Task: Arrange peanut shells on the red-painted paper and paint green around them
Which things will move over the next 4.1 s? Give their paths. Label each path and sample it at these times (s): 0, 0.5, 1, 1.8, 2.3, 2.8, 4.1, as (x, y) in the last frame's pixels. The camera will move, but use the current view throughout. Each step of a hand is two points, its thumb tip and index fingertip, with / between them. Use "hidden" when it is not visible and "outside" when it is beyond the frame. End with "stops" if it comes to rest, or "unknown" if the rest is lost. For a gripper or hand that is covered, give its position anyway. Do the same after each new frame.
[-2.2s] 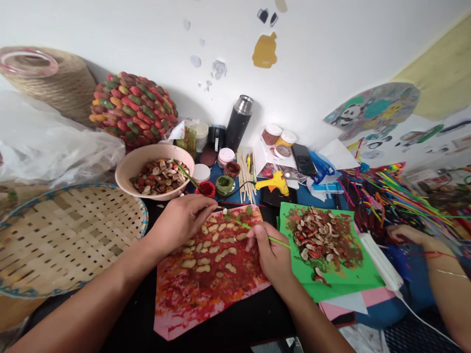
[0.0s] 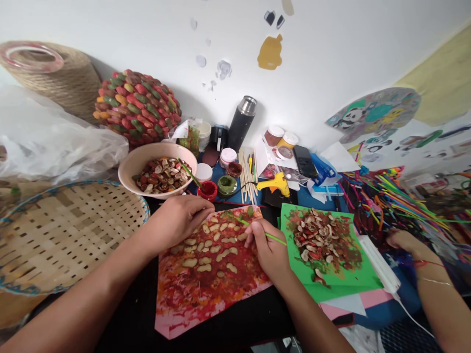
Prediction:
green paintbrush: (258, 229) (257, 237) (258, 234) (247, 236) (250, 239) (248, 237) (248, 245)
thin wooden stick: (216, 213) (216, 214) (216, 213) (206, 215) stops
left hand: (212, 210)/(213, 215) (212, 210)/(213, 215) (212, 210)/(212, 216) (204, 210)/(204, 216) (205, 209)/(204, 215) (204, 209)/(203, 216) (204, 209)/(202, 218)
right hand: (254, 222)/(244, 238) (254, 228)/(243, 244) (255, 228)/(245, 244) (244, 228)/(235, 245) (247, 232)/(238, 249) (246, 230)/(236, 247) (243, 237)/(235, 255)

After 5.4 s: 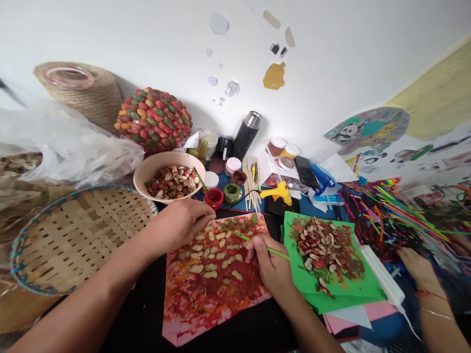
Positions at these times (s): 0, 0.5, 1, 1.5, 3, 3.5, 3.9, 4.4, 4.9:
green paintbrush: (260, 245) (257, 241) (258, 240) (252, 247) (250, 245) (256, 246) (255, 244) (249, 247) (259, 243)
right hand: (256, 237)/(247, 253) (254, 232)/(244, 249) (253, 232)/(243, 249) (249, 240)/(238, 257) (248, 238)/(238, 255) (250, 237)/(241, 255) (249, 236)/(240, 254) (245, 241)/(236, 258) (255, 236)/(246, 252)

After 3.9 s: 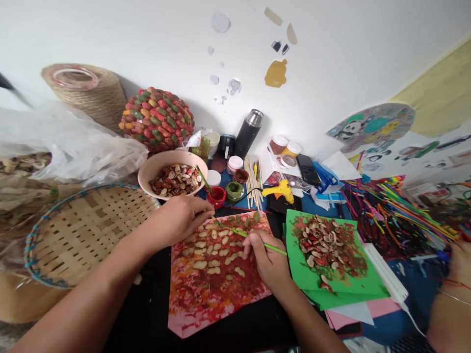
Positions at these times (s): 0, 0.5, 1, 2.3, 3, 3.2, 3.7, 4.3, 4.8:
green paintbrush: (257, 241) (251, 244) (261, 240) (251, 245) (251, 247) (246, 248) (252, 247) (247, 253) (252, 254)
thin wooden stick: (216, 218) (215, 218) (216, 217) (205, 219) stops
right hand: (251, 233)/(242, 251) (247, 238)/(238, 255) (257, 233)/(248, 249) (246, 238)/(238, 254) (246, 239)/(237, 260) (244, 241)/(235, 261) (245, 239)/(238, 259) (244, 245)/(236, 266) (246, 245)/(237, 266)

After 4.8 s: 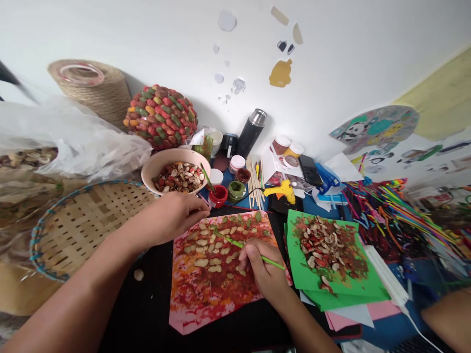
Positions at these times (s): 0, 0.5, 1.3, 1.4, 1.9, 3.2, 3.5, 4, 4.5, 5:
green paintbrush: (254, 253) (251, 249) (257, 239) (258, 237) (257, 241) (251, 246) (252, 244) (248, 247) (246, 245) (252, 245)
right hand: (248, 244)/(239, 265) (248, 240)/(239, 261) (252, 230)/(243, 249) (253, 229)/(244, 249) (253, 232)/(242, 249) (249, 238)/(239, 258) (250, 237)/(240, 257) (245, 239)/(238, 260) (242, 237)/(235, 258) (250, 235)/(241, 254)

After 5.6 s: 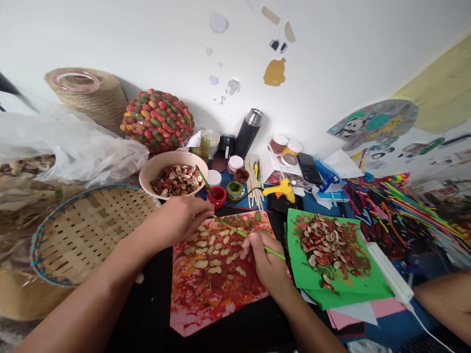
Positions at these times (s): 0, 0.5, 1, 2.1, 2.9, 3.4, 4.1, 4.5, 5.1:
green paintbrush: (256, 243) (251, 243) (255, 244) (257, 240) (248, 246) (243, 244) (241, 244) (241, 241) (244, 240)
thin wooden stick: (214, 217) (214, 217) (213, 216) (213, 216) (195, 220) stops
left hand: (212, 212)/(211, 219) (210, 212)/(211, 219) (209, 213)/(210, 218) (209, 211)/(209, 218) (194, 213)/(192, 223) (194, 214)/(189, 227) (195, 210)/(191, 220) stops
right hand: (253, 233)/(243, 253) (248, 236)/(239, 254) (252, 235)/(243, 254) (252, 232)/(243, 250) (242, 239)/(234, 257) (238, 237)/(230, 256) (236, 235)/(228, 256) (235, 234)/(229, 254) (238, 232)/(231, 252)

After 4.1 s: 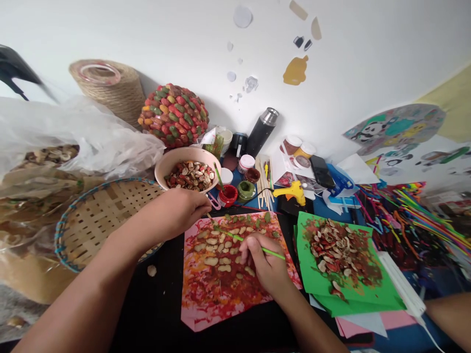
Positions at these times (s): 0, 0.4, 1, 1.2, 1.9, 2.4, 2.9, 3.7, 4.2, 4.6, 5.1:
thin wooden stick: (210, 217) (210, 216) (209, 216) (209, 216) (209, 217) (209, 216) (208, 216) (210, 214) (205, 218) (212, 217) (222, 216)

